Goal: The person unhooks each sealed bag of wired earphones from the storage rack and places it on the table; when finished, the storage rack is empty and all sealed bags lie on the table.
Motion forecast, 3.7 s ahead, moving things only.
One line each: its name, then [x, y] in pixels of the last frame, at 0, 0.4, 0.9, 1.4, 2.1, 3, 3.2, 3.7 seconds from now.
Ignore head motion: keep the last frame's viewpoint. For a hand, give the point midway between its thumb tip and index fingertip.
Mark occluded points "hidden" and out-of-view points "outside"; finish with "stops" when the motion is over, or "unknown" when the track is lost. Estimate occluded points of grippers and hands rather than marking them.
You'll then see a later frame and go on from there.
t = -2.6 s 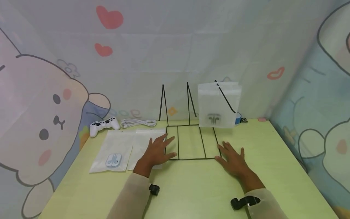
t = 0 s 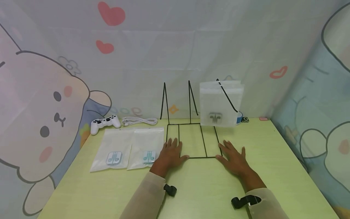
right hand: [214, 147] [214, 147] [219, 142] [227, 127] [229, 116] [223, 114] [222, 114] [220, 114]

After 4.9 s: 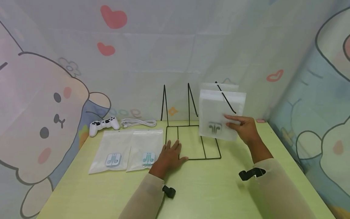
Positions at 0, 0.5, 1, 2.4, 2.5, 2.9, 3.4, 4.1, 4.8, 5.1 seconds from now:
white sealed bag with black earphones: [221, 115] [223, 119] [225, 123] [231, 131] [231, 131] [233, 133] [233, 135] [230, 136] [231, 138] [234, 140]
right hand: [221, 120] [224, 124] [225, 128] [231, 137] [231, 138] [233, 140] [232, 143] [230, 140] [231, 138] [233, 139]

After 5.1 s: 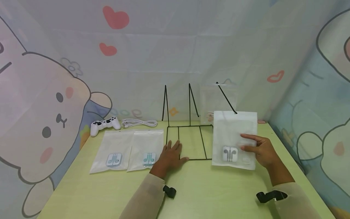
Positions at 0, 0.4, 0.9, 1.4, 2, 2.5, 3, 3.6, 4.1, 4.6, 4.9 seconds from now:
white sealed bag with black earphones: [235, 141] [238, 145] [246, 148] [250, 152] [249, 153] [246, 154] [244, 151] [242, 148] [241, 147] [239, 148] [237, 148]
right hand: [234, 139] [237, 143] [244, 146] [248, 148] [247, 149] [245, 149] [241, 145] [239, 141] [239, 141] stops

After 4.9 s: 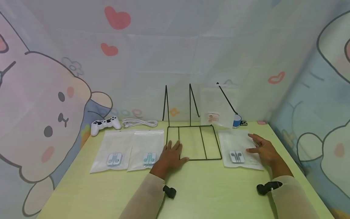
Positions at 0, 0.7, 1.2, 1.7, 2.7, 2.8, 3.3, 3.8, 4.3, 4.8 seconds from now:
clear sealed bag with pink earphones: [219, 106] [219, 106] [219, 106] [219, 106] [219, 106] [218, 106] [218, 107] [218, 108] [219, 112] [220, 114]
right hand: [241, 141] [239, 135] [235, 129] [231, 122] [223, 113] [222, 113] [217, 113] [217, 113] [217, 115] [219, 117]

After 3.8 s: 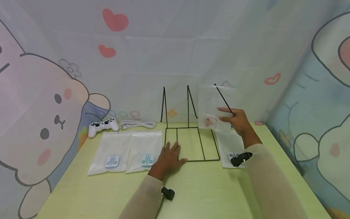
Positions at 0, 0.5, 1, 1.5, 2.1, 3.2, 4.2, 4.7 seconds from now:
clear sealed bag with pink earphones: [216, 109] [217, 113] [218, 115] [219, 119] [222, 123] [232, 128] [243, 133] [245, 134]
right hand: [215, 114] [215, 116] [217, 118] [218, 121] [220, 125] [232, 130] [244, 135] [246, 137]

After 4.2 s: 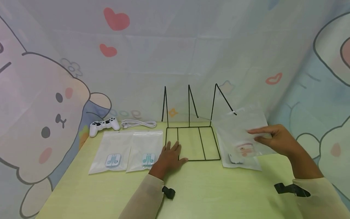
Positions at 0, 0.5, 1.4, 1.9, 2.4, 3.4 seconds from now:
clear sealed bag with pink earphones: [244, 133] [245, 134] [264, 137] [274, 139] [273, 141] [270, 148]
right hand: [245, 134] [246, 136] [261, 137] [268, 138] stops

